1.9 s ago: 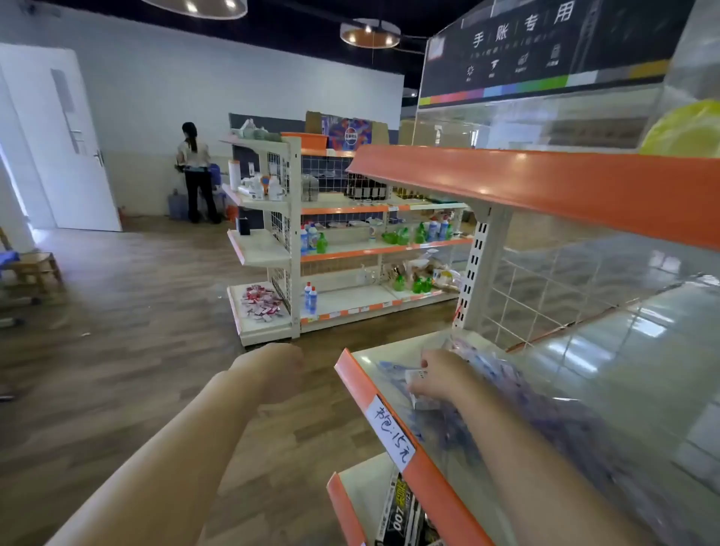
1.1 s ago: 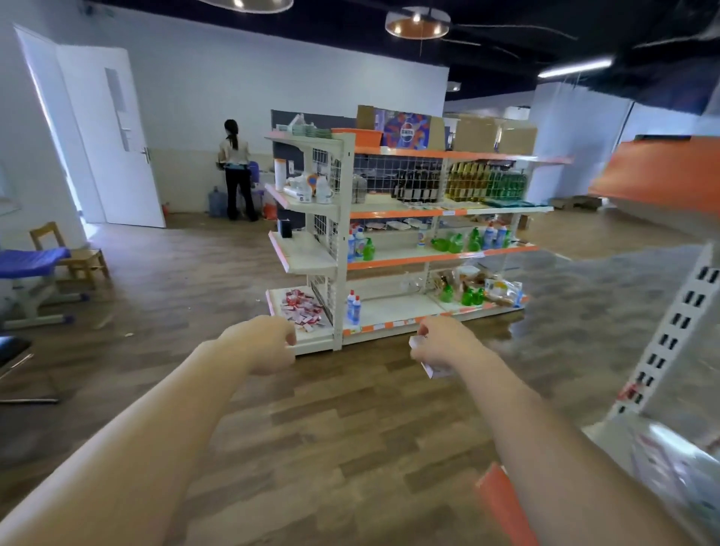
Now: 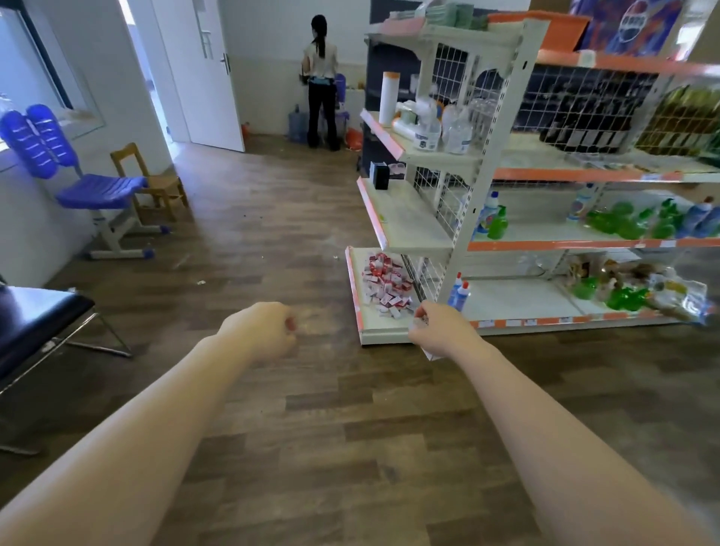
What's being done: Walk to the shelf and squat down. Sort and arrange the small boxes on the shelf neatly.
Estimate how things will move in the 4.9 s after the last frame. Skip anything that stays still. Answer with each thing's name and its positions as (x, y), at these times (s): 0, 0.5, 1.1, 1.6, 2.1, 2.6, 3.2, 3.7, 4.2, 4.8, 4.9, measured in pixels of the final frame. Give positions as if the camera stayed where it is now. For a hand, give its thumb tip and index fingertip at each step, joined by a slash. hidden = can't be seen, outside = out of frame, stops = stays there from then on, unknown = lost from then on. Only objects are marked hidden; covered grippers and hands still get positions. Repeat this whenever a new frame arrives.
white paper clip box: (425, 339) (347, 259) (307, 208) (317, 190) (334, 193) (344, 210) (365, 266) (374, 279) stops
left hand: (286, 329)/(294, 326) (251, 257)/(256, 260) (238, 202)/(241, 206) (270, 181)/(272, 184) (297, 178)/(298, 182) (320, 194)/(320, 199) (346, 249)/(349, 251) (360, 261)/(363, 262) stops
right hand: (409, 329)/(412, 313) (343, 261)/(344, 256) (303, 208)/(305, 208) (314, 190)/(317, 190) (331, 192)/(336, 193) (344, 211)/(345, 210) (365, 267)/(365, 266) (373, 279)/(377, 277) stops

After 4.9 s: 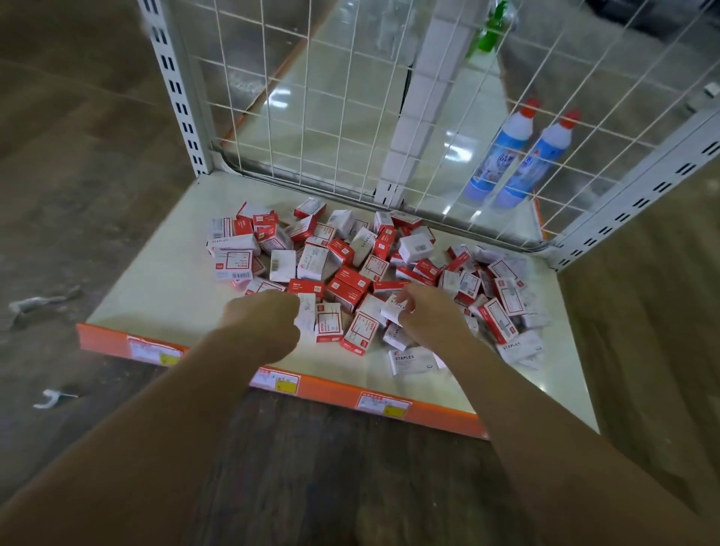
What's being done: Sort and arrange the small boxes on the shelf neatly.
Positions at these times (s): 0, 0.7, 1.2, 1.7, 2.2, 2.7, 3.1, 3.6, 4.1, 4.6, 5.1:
white paper clip box: (395, 311) (368, 306) (319, 316) (316, 309) (307, 304) (272, 304) (261, 315) (266, 311) (271, 305) (267, 335) (269, 320)
left hand: (294, 316)/(296, 305) (256, 291)/(261, 282) (213, 292)/(226, 284) (232, 305)/(242, 290) (234, 312)/(249, 292) (258, 298)/(275, 286) (253, 298)/(253, 310) (253, 294)/(257, 303) (253, 292)/(263, 289) (263, 326)/(273, 305) (254, 296)/(261, 297)
right hand: (406, 310)/(396, 301) (363, 308)/(358, 295) (311, 319)/(316, 299) (316, 315)/(317, 284) (310, 312)/(311, 286) (282, 321)/(280, 285) (279, 320)/(275, 281) (285, 331)/(293, 298) (286, 313)/(291, 304) (279, 329)/(277, 319) (267, 340)/(286, 312)

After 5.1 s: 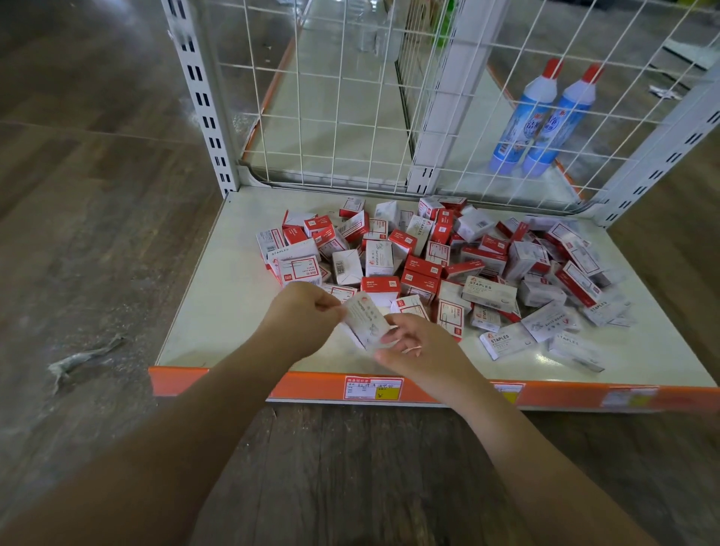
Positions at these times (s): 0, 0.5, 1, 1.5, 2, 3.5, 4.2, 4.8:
white paper clip box: (367, 321) (371, 313) (368, 322) (352, 352) stops
small red and white box: (409, 306) (409, 306) (409, 306) (409, 306) (409, 306) (407, 313) (403, 334) (368, 328)
left hand: (342, 298)/(345, 300) (341, 315)/(346, 303) (342, 325)/(346, 308) (321, 334)/(326, 316) (353, 346)/(356, 314) (340, 329)/(341, 308) (356, 309)/(353, 301) (343, 300)/(349, 298)
right hand: (370, 343)/(375, 311) (380, 329)/(386, 292) (380, 335)/(381, 294) (367, 360)/(361, 329) (392, 339)/(379, 324) (400, 325)/(424, 305) (397, 339)/(403, 306) (382, 340)/(391, 305)

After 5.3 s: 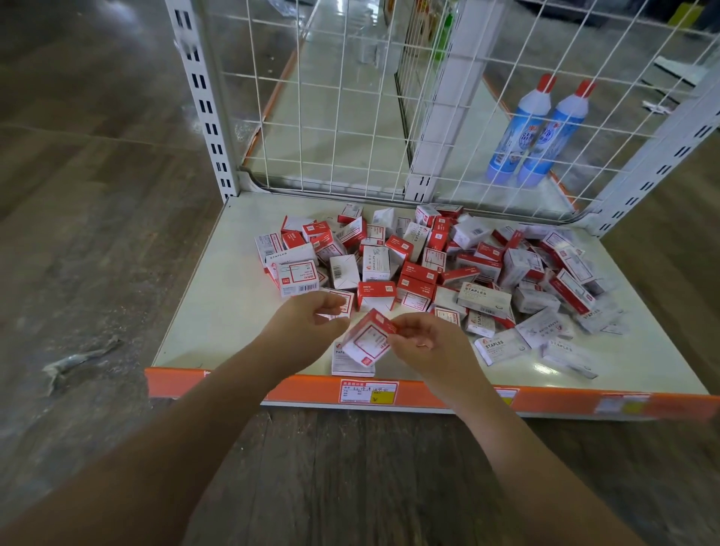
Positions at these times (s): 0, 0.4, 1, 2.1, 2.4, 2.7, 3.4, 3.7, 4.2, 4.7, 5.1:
small red and white box: (368, 338) (368, 345) (363, 310) (371, 324) (352, 323) (281, 337) (199, 340) (187, 342) (190, 348) (187, 349) (194, 343)
left hand: (347, 311)/(347, 295) (367, 331)/(365, 313) (336, 299)/(342, 314) (341, 328)/(348, 317) (312, 316)/(318, 306) (234, 324)/(244, 314) (189, 324)/(200, 299) (202, 321)/(211, 298) (226, 340)/(239, 322) (220, 345)/(248, 324) (236, 326)/(251, 310)
right hand: (382, 331)/(381, 325) (375, 333)/(369, 317) (368, 330)/(373, 306) (377, 339)/(381, 303) (365, 338)/(370, 307) (308, 345)/(312, 313) (239, 347)/(249, 325) (255, 323)/(251, 315) (286, 321)/(276, 317) (302, 320)/(291, 317) (320, 290)/(314, 275)

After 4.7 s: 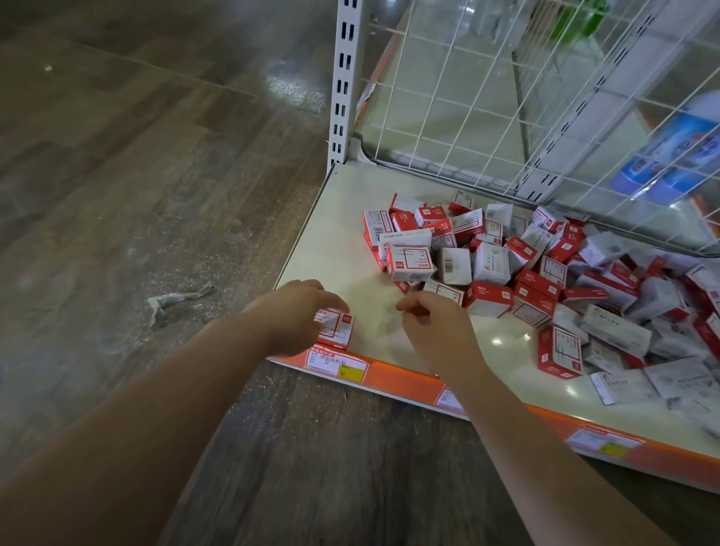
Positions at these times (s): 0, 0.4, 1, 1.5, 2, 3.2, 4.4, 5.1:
small red and white box: (333, 328) (352, 328) (352, 328) (352, 328) (352, 328) (352, 328) (352, 328) (346, 332)
small red and white box: (409, 262) (409, 262) (406, 264) (422, 276) (429, 326) (435, 342) (439, 323) (441, 317)
left hand: (325, 319)/(352, 302) (347, 304)/(360, 289) (361, 276)/(370, 269) (367, 284)/(374, 273) (411, 307)/(411, 295) (419, 317)/(420, 301) (408, 329)/(408, 314) (379, 313)/(381, 292)
right hand: (409, 310)/(395, 304) (433, 282)/(428, 265) (409, 275)/(416, 246) (420, 285)/(438, 262) (435, 339)/(445, 296) (447, 330)/(440, 311) (451, 339)/(459, 305) (441, 336)/(453, 300)

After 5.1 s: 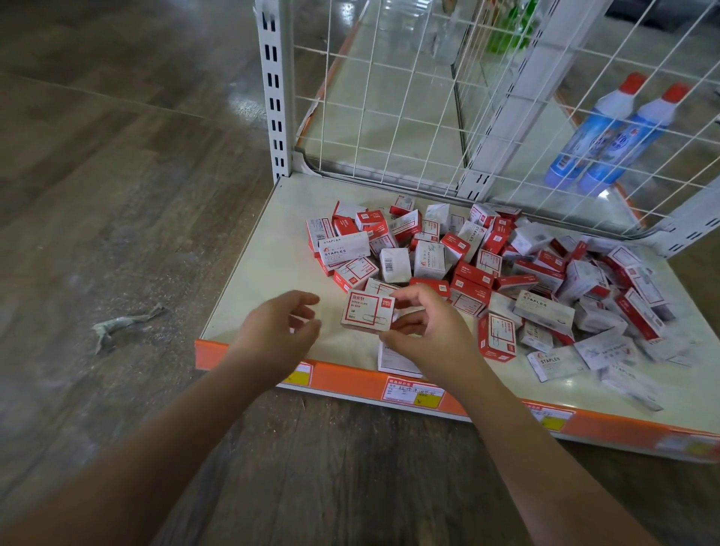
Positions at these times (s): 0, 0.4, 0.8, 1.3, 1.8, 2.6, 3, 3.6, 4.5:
small red and white box: (271, 333) (276, 335) (282, 337) (283, 339) (283, 331) (257, 322) stops
small red and white box: (369, 311) (329, 327) (319, 337) (314, 340) (313, 340) (326, 345) stops
small red and white box: (380, 288) (380, 288) (380, 288) (380, 288) (380, 288) (378, 295) (369, 302) (371, 296) (352, 337)
left hand: (316, 314)/(318, 294) (273, 330)/(285, 307) (284, 326)/(301, 301) (289, 331)/(306, 297) (292, 340)/(313, 307) (328, 322)/(331, 312) (331, 317)/(332, 307) (315, 300)/(317, 284) (332, 308)/(337, 305)
right hand: (375, 330)/(384, 295) (331, 337)/(344, 305) (330, 333)/(332, 311) (322, 330)/(319, 308) (324, 331)/(322, 308) (390, 303)/(382, 282) (372, 307)/(375, 283) (376, 305)/(376, 275) (374, 329)/(364, 294)

